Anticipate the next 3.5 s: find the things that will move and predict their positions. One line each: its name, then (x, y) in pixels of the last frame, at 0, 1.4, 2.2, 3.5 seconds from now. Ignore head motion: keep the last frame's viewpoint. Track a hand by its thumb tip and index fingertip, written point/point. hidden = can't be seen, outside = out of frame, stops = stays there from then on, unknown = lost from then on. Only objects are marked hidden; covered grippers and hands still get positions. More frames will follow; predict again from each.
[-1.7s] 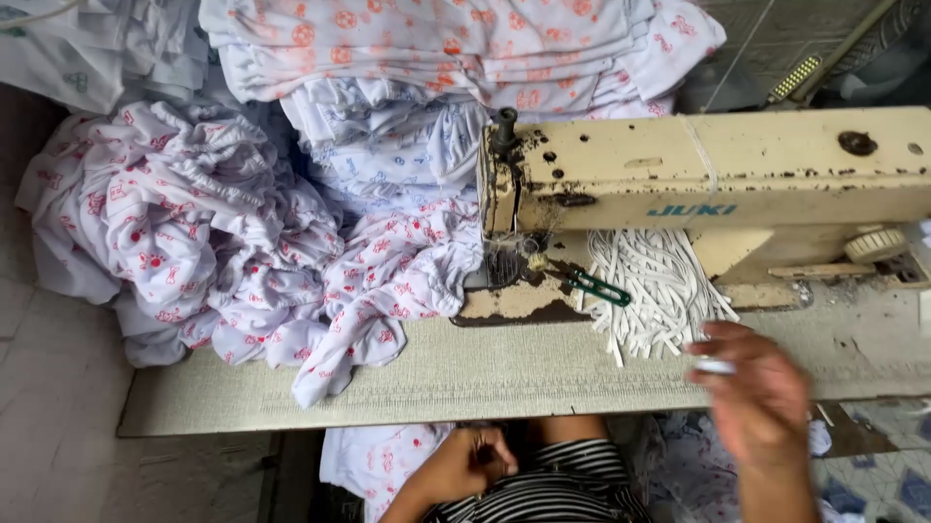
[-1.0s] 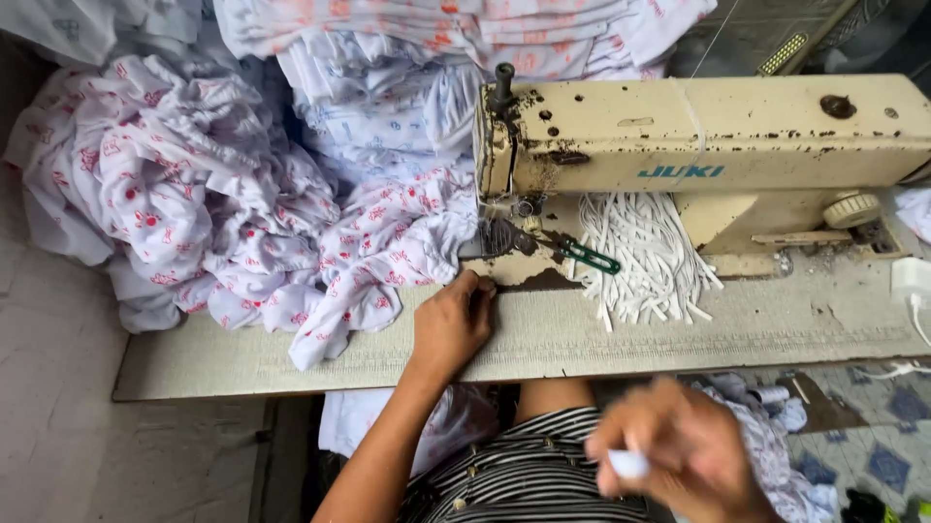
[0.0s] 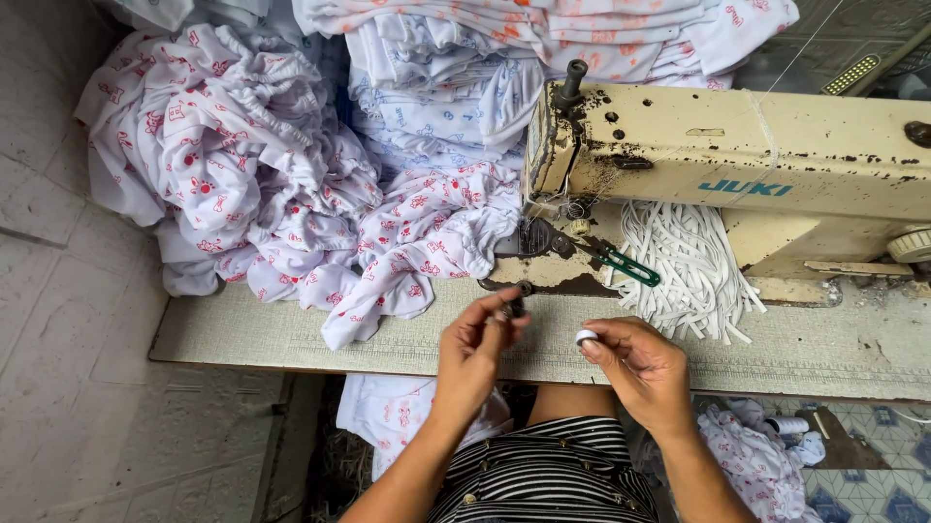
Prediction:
white thread bobbin: (586, 337) (543, 352) (545, 365) hidden
metal bobbin case: (514, 307) (544, 356) (545, 370) hidden
left hand: (501, 317)/(517, 288) (544, 350)/(556, 340) (546, 370)/(531, 352) (401, 391)/(400, 380)
right hand: (587, 345)/(587, 329) (612, 327)/(604, 325) (560, 349)/(562, 347) (485, 373)/(485, 334)

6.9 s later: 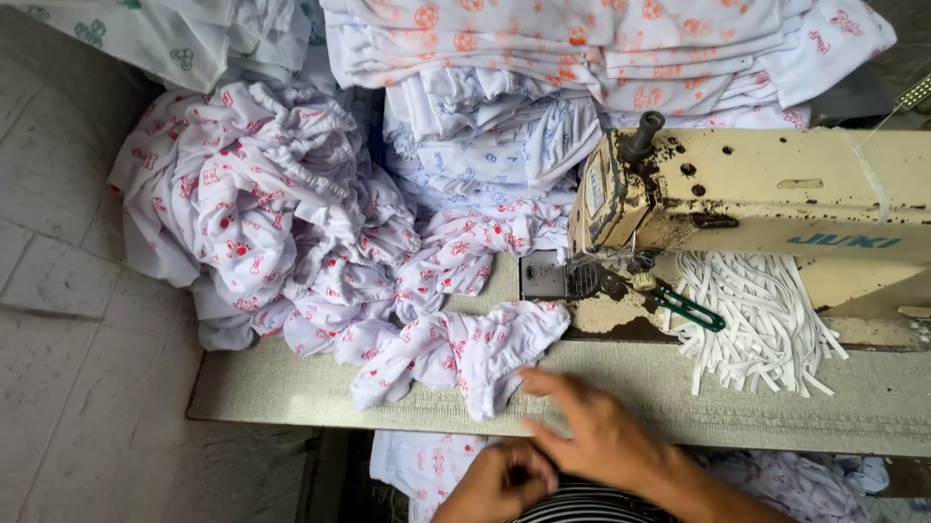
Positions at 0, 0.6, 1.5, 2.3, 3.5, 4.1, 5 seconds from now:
white garment with red print: (458, 352) (457, 369) (523, 309) (503, 356) (497, 328) (487, 317) (471, 311)
left hand: (553, 511)/(554, 510) (536, 361)/(529, 346) (551, 239)/(559, 237) (592, 454)/(541, 451) (559, 389)/(551, 398) (568, 329)/(587, 313) outside/(478, 489)
right hand: (523, 426)/(523, 374) (557, 383)/(549, 342) (564, 357)/(569, 354) (595, 448)/(586, 435) (593, 354)/(573, 353) (592, 393)/(576, 379) (560, 463)/(555, 457)

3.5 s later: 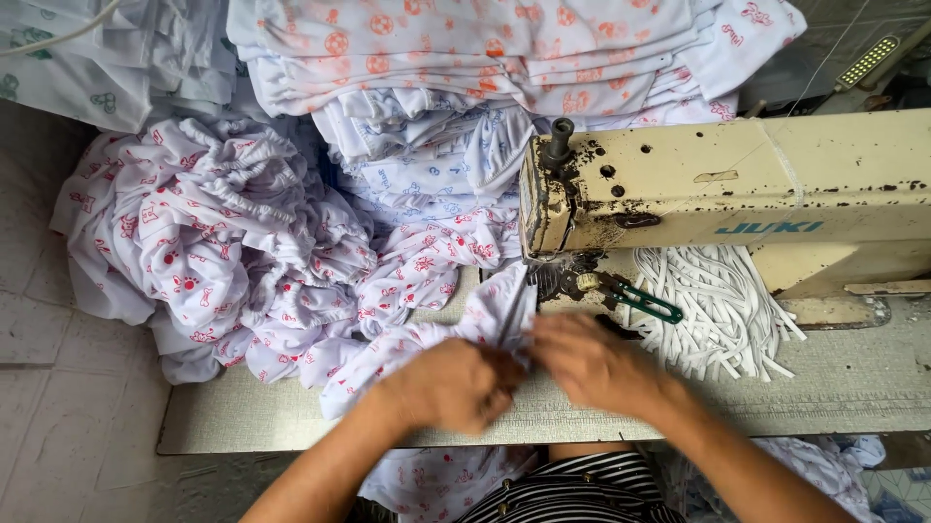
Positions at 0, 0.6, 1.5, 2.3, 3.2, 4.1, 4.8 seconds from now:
white garment with red print: (444, 337) (441, 326) (422, 323) stops
white garment with red print: hidden hidden (450, 481) (450, 481) (462, 492) (463, 492) outside
left hand: (509, 393)/(504, 402) (520, 332)/(537, 314) outside/(445, 497) (369, 480)/(353, 465) (373, 520)/(340, 508) (503, 454)/(506, 450) outside
right hand: (544, 354)/(524, 356) (550, 392)/(533, 380) (534, 464)/(533, 457) (505, 415)/(514, 422) (519, 477)/(507, 452) (516, 454)/(526, 451) (492, 481)/(484, 482)

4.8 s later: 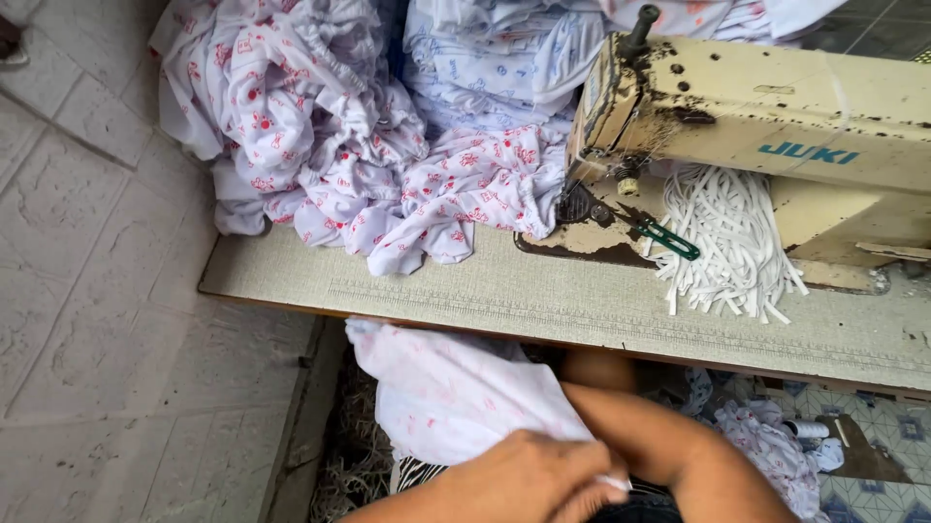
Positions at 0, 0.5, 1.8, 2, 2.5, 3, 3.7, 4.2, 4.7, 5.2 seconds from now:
white garment with red print: (473, 400) (434, 380) (593, 356) (596, 309) (577, 289) (577, 281) stops
white elastic strip: hidden hidden hidden hidden hidden hidden (576, 289) (524, 238) (566, 311) (572, 309)
left hand: (604, 485)/(600, 474) (316, 367)/(325, 329) (571, 301)/(558, 307) (575, 228)/(561, 243) (556, 196)/(557, 182) (607, 369)/(646, 372) (522, 293)/(544, 288) (388, 235)/(386, 231) (534, 283)/(546, 251) (562, 275)/(574, 252)
right hand: (492, 368)/(484, 371) (587, 395)/(567, 375) (616, 314)/(613, 327) (621, 230)/(622, 240) (617, 205)/(629, 210) (691, 173)/(700, 192) (623, 292)/(611, 287) (670, 258)/(671, 242) (612, 286)/(602, 274) (572, 286)/(575, 268)

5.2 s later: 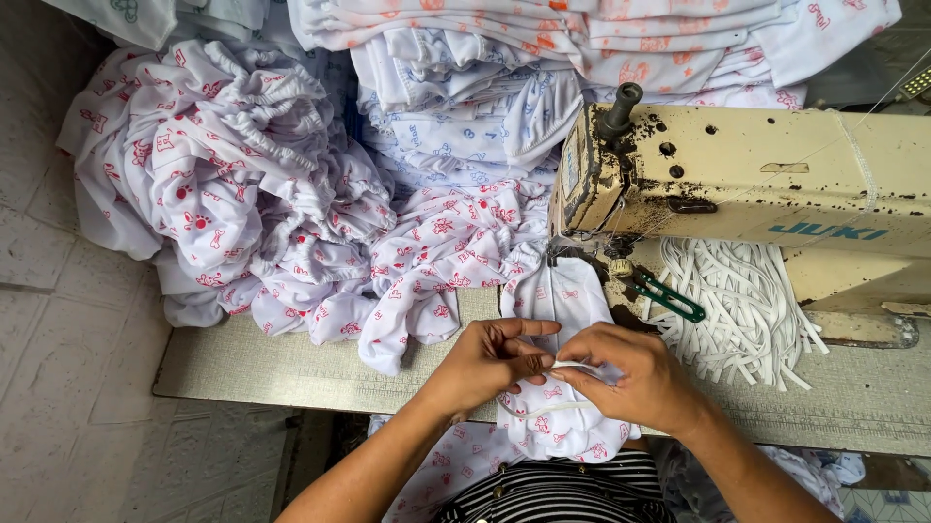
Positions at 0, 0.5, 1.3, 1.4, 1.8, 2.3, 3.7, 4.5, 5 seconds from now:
green thread snips: (668, 298) (668, 298) (668, 298) (668, 298) (668, 298) (668, 298) (610, 274) (675, 287) (675, 287)
white garment with red print: (567, 349) (567, 349) (567, 363) (567, 367) (564, 366) (568, 365) (529, 361) (534, 350) (456, 342)
white elastic strip: (560, 405) (558, 280) (552, 285) (555, 295) (555, 284) hidden hidden hidden hidden
left hand: (547, 365)/(559, 332) (548, 271)/(548, 268) (540, 286)/(551, 277) (527, 289)/(549, 286) (534, 266)/(540, 270) (568, 293)/(565, 263) (553, 288)/(556, 273) (580, 394)/(563, 358) (479, 332)/(508, 306)
right hand: (559, 379)/(560, 360) (564, 274)/(567, 279) (577, 290)/(561, 291) (592, 291)/(567, 294) (588, 278)/(564, 279) (671, 302)/(679, 285) (612, 279)/(626, 278) (573, 371)/(583, 318) (525, 439)/(539, 412)

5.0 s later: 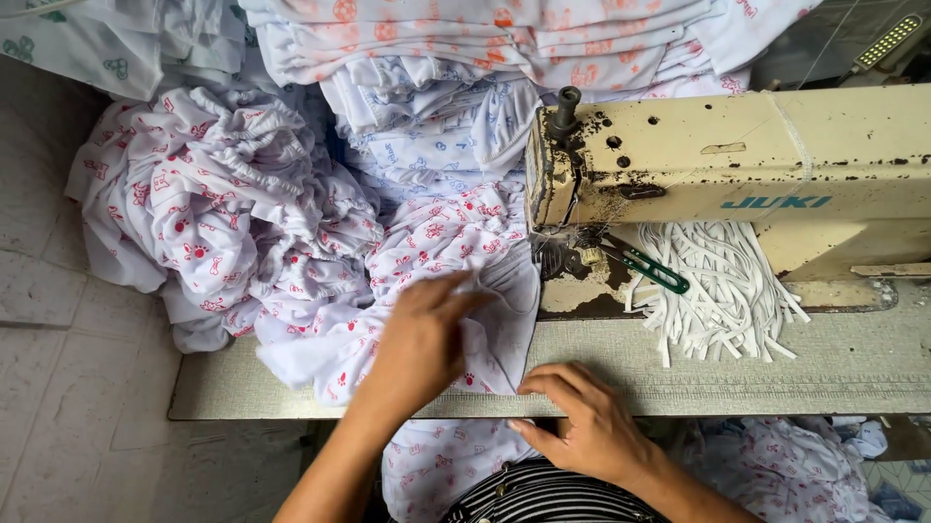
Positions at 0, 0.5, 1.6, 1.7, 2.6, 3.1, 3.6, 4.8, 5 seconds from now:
white garment with red print: (429, 261) (429, 261) (429, 261) (429, 261) (442, 249) (89, 120) (201, 179) (195, 187) (195, 187)
white garment with red print: (444, 337) (413, 340) (433, 355) (434, 353) (438, 338) (441, 329) (448, 329) (455, 346) (456, 345)
left hand: (463, 324)/(487, 297) (514, 316)/(513, 324) (521, 329)/(536, 311) (522, 331)/(543, 312) (459, 260)/(450, 216) (86, 132)/(8, 99) (184, 181)/(152, 152) (547, 447)/(554, 413) (544, 460)/(560, 400)
right hand: (514, 421)/(526, 396) (521, 397)/(524, 398) (553, 406)/(536, 392) (552, 399)/(538, 385) (538, 325)/(529, 293) (541, 331)/(544, 321) (523, 364)/(530, 351) (567, 399)/(565, 343) (571, 407)/(553, 373)

